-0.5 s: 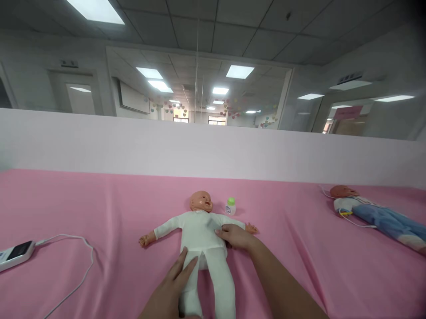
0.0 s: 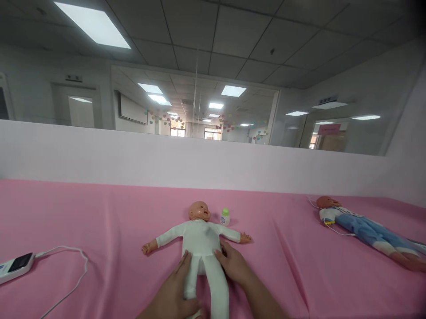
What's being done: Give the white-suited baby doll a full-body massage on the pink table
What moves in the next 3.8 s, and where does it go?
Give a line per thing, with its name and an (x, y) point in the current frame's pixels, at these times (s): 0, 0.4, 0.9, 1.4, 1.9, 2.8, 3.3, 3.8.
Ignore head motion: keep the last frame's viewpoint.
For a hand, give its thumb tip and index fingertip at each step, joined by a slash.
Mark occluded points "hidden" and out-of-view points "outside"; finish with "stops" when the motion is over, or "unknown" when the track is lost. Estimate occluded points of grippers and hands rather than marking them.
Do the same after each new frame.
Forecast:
left hand: (195, 306)/(191, 253) (188, 270)/(190, 261) (187, 263)/(189, 256) (196, 205)/(195, 201) (199, 206)/(197, 204) (197, 208)/(197, 205) (200, 209)/(197, 206) (195, 209)/(196, 205)
right hand: (215, 251)/(215, 242) (218, 251)/(215, 244) (214, 257)/(214, 257) (209, 203)/(211, 203) (208, 205)/(206, 204) (207, 209)/(207, 203) (204, 209)/(206, 205) (207, 208)/(206, 204)

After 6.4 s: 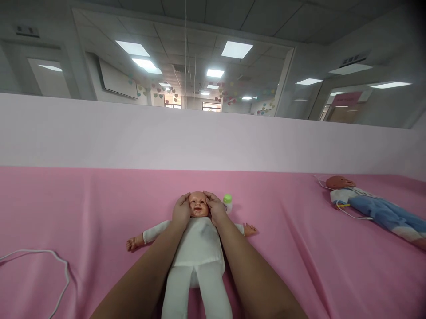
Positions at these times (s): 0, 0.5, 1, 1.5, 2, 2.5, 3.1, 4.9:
right hand: (205, 199)/(203, 192) (199, 200)/(203, 193) (205, 197)/(203, 193) (200, 201)/(203, 193) (204, 196)/(204, 193) (201, 202)/(204, 193) (205, 195)/(204, 193) (197, 205)/(205, 188)

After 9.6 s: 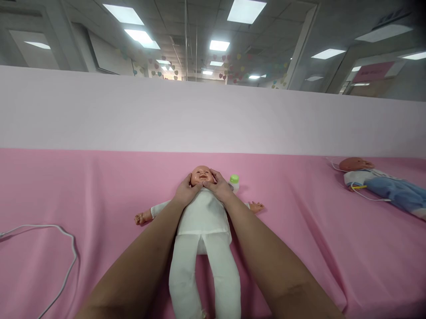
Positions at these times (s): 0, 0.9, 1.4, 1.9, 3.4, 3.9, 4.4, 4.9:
left hand: (204, 184)/(198, 175) (197, 177)/(197, 174) (201, 181)/(197, 175) (194, 176)/(196, 175) (228, 169)/(231, 175) (180, 185)/(191, 181) (165, 185)/(183, 183) (173, 185)/(192, 185)

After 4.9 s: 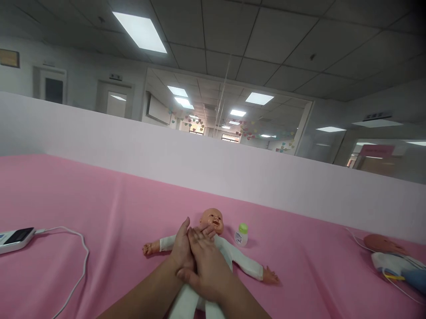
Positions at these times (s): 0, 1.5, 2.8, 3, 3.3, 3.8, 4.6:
left hand: (192, 217)/(207, 222) (191, 216)/(207, 222) (211, 256)/(210, 239) (201, 267)/(202, 243) outside/(215, 281) (210, 252)/(209, 235) (203, 248)/(202, 234)
right hand: (176, 276)/(188, 232) (179, 285)/(190, 230) (220, 254)/(220, 238) (231, 249)/(228, 246) (235, 254)/(228, 250) (233, 256)/(226, 250) (215, 275)/(211, 245)

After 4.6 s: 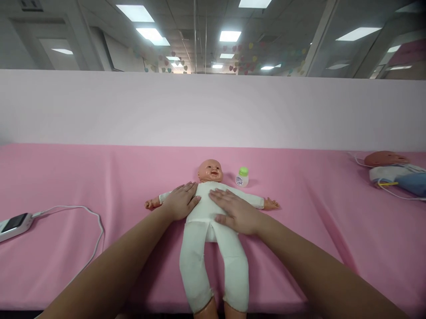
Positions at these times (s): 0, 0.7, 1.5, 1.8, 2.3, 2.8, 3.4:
left hand: (200, 198)/(199, 186) (212, 254)/(228, 212) (203, 196)/(199, 183) (203, 195)/(198, 184) (204, 198)/(200, 185) (192, 195)/(193, 185) (222, 229)/(233, 212)
right hand: (212, 219)/(208, 195) (224, 200)/(229, 198) (224, 204)/(228, 199) (219, 229)/(206, 217) (215, 210)/(210, 191) (231, 196)/(226, 191) (230, 198)/(224, 192)

